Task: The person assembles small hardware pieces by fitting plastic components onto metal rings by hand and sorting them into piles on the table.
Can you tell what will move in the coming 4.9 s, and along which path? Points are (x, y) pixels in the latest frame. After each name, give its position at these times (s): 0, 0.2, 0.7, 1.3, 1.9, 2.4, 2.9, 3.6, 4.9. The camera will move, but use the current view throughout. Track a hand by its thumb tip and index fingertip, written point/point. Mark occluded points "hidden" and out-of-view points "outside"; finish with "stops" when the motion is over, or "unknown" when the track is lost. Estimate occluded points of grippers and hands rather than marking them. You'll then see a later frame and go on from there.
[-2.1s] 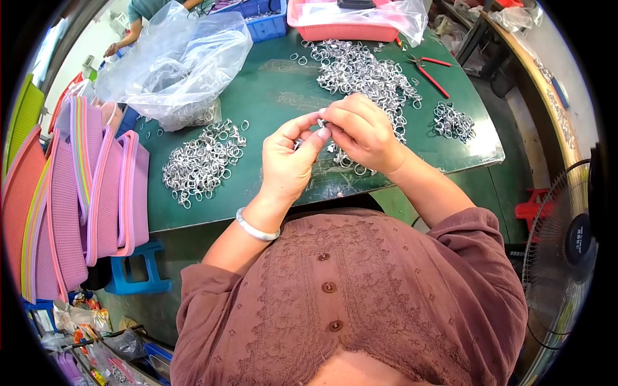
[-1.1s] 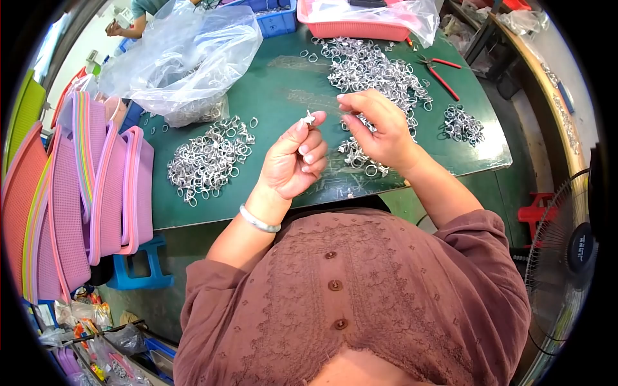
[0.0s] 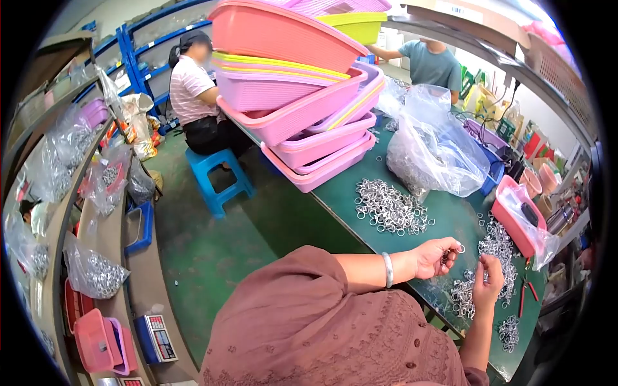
silver metal ring: (461, 248) (458, 249) (437, 249) hidden hidden hidden hidden hidden hidden
large pile of silver rings: (491, 259) (491, 259) (491, 259) (491, 259) (499, 265) (483, 274) (479, 277) (483, 272) (488, 273)
left hand: (459, 244)/(457, 251) (455, 244)/(454, 252) (447, 240)/(452, 241) (443, 120)/(443, 123) (476, 187)/(480, 183) (484, 224)/(484, 213) (497, 224)/(499, 220) (493, 232)/(494, 227) (506, 258)/(510, 251)
right hand: (483, 265)/(484, 258) (481, 269)/(482, 263) (477, 288)/(479, 282) (479, 297)/(486, 283) (460, 289)/(474, 268) (498, 247)/(504, 237) (492, 236)/(497, 225) (511, 249)/(514, 246) (516, 269)/(515, 265)

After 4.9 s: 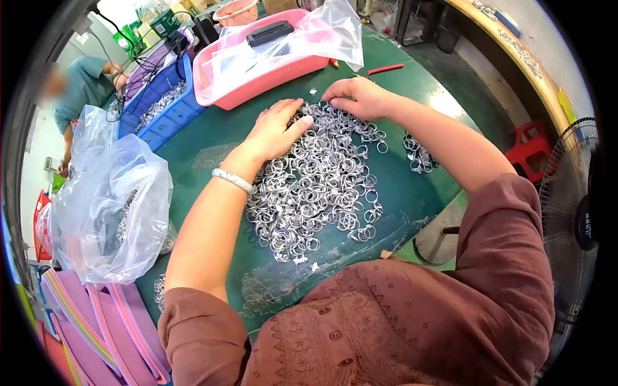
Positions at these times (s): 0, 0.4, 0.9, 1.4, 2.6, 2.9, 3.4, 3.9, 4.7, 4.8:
large pile of silver rings: (312, 179) (310, 181) (311, 185) (312, 192) (305, 175) stops
silver metal ring: hidden hidden hidden (287, 116) (214, 170) (222, 228) (229, 238) (228, 241) (201, 293) (201, 293)
left hand: (305, 121)/(299, 101) (307, 124)/(298, 103) (294, 154)/(286, 129) (283, 188)/(267, 149) (241, 230)/(233, 219) (230, 232)/(226, 221) (230, 233)/(235, 231) (233, 237)/(235, 237) (208, 287)/(210, 294) (208, 288)/(211, 294)
right hand: (335, 104)/(328, 100) (319, 120)/(307, 92) (312, 145)/(299, 122) (307, 176)/(292, 136) (216, 166)/(211, 161) (226, 210)/(222, 210) (244, 234)/(227, 223) (242, 236)/(227, 226) (265, 231)/(254, 230) (266, 231)/(258, 229)

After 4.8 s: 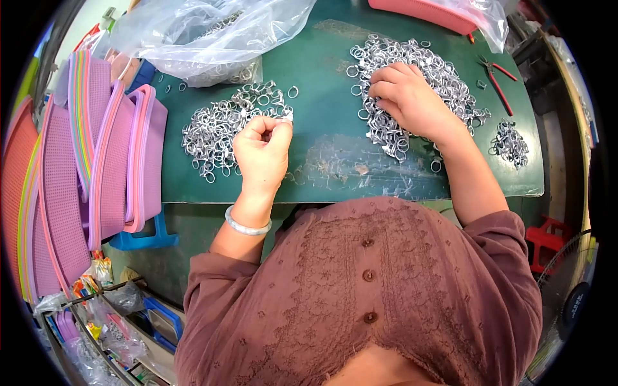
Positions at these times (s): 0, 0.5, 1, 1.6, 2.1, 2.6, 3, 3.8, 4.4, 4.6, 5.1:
silver metal ring: hidden hidden hidden (371, 82) (376, 85) (371, 82) (371, 81) (353, 66) hidden hidden hidden
left hand: (287, 121)/(287, 129) (263, 115)/(256, 117) (356, 85)/(350, 88) (363, 76)/(365, 82) (369, 80)/(372, 85) (360, 77)/(366, 84) (364, 77)/(369, 82) (342, 60)/(361, 72) (357, 80)/(360, 80) (363, 92)/(359, 91) (359, 87)/(356, 89)
right hand: (384, 102)/(379, 95) (381, 94)/(380, 91) (386, 87)/(381, 82) (376, 96)/(377, 75) (378, 96)/(379, 80) (377, 96)/(379, 78) (378, 95)/(379, 79) (384, 86)/(382, 66) (386, 82)/(385, 66) (385, 82)/(384, 70) (387, 83)/(382, 73)

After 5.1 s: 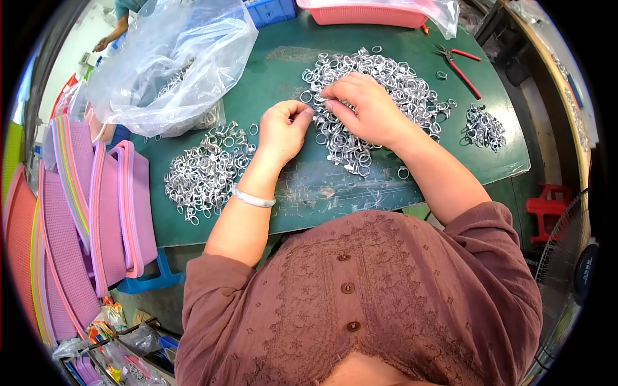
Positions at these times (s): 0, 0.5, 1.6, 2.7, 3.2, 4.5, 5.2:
silver metal ring: hidden hidden hidden (322, 116) (321, 117) (323, 106) (318, 96)
left hand: (311, 113)/(309, 115) (307, 109)/(310, 112) (321, 124)/(318, 124) (315, 112)/(319, 115) (312, 114)/(316, 117) (311, 106)/(322, 121) (308, 97)/(321, 107)
right hand: (333, 104)/(328, 95) (330, 115)/(324, 101) (333, 125)/(314, 108) (335, 121)/(320, 108) (329, 127)/(318, 111) (334, 118)/(325, 99) (328, 105)/(321, 90)

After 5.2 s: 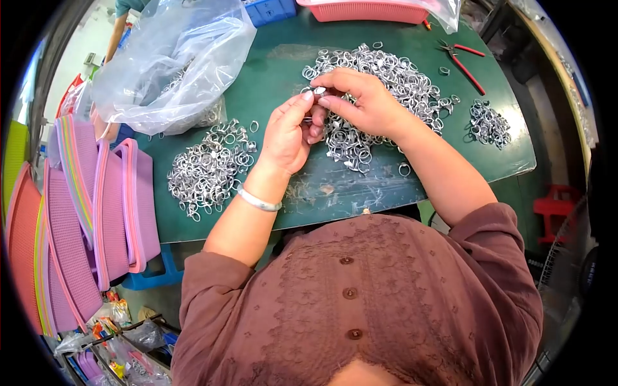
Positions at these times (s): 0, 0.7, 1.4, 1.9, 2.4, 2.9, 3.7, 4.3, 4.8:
silver metal ring: (315, 92) (235, 133) hidden hidden hidden hidden hidden hidden hidden
silver metal ring: hidden hidden (320, 124) (316, 107) (308, 110) (308, 111) (304, 111) (283, 116) (283, 136)
left hand: (305, 93)/(318, 103) (237, 136)/(230, 133) (320, 133)/(316, 128) (309, 107)/(315, 114) (300, 112)/(305, 115) (298, 112)/(306, 113) (293, 113)/(305, 113) (273, 116)/(286, 119) (284, 123)/(287, 118)
right hand: (325, 101)/(317, 85) (330, 114)/(327, 108) (331, 121)/(329, 116) (323, 114)/(319, 100) (320, 117)/(310, 102) (321, 121)/(314, 103) (323, 119)/(312, 97) (335, 88)/(329, 83) (332, 119)/(322, 117)

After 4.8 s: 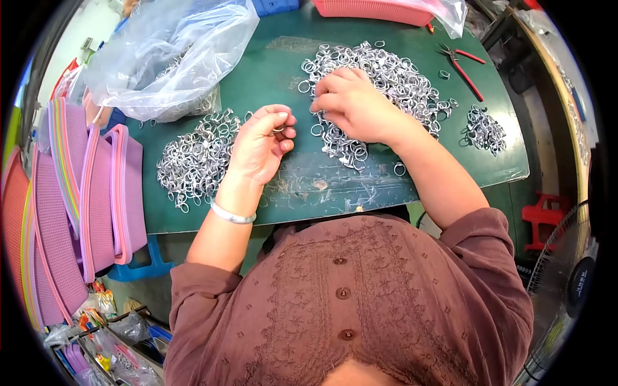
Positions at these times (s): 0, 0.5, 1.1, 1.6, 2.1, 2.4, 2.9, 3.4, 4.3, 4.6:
left hand: (282, 115)/(285, 110) (315, 115)/(307, 109) (313, 108)/(308, 103) (316, 105)/(307, 107) (311, 94)/(313, 99) (313, 98)/(317, 97) (312, 97)/(312, 88) (308, 95)/(314, 93) stops
right hand: (331, 113)/(320, 111) (337, 114)/(333, 113) (334, 108)/(330, 105) (333, 102)/(327, 98) (325, 105)/(321, 92) (326, 100)/(323, 90) (326, 99)/(327, 90) (327, 98)/(333, 92) (324, 102)/(325, 83) (326, 100)/(323, 77)

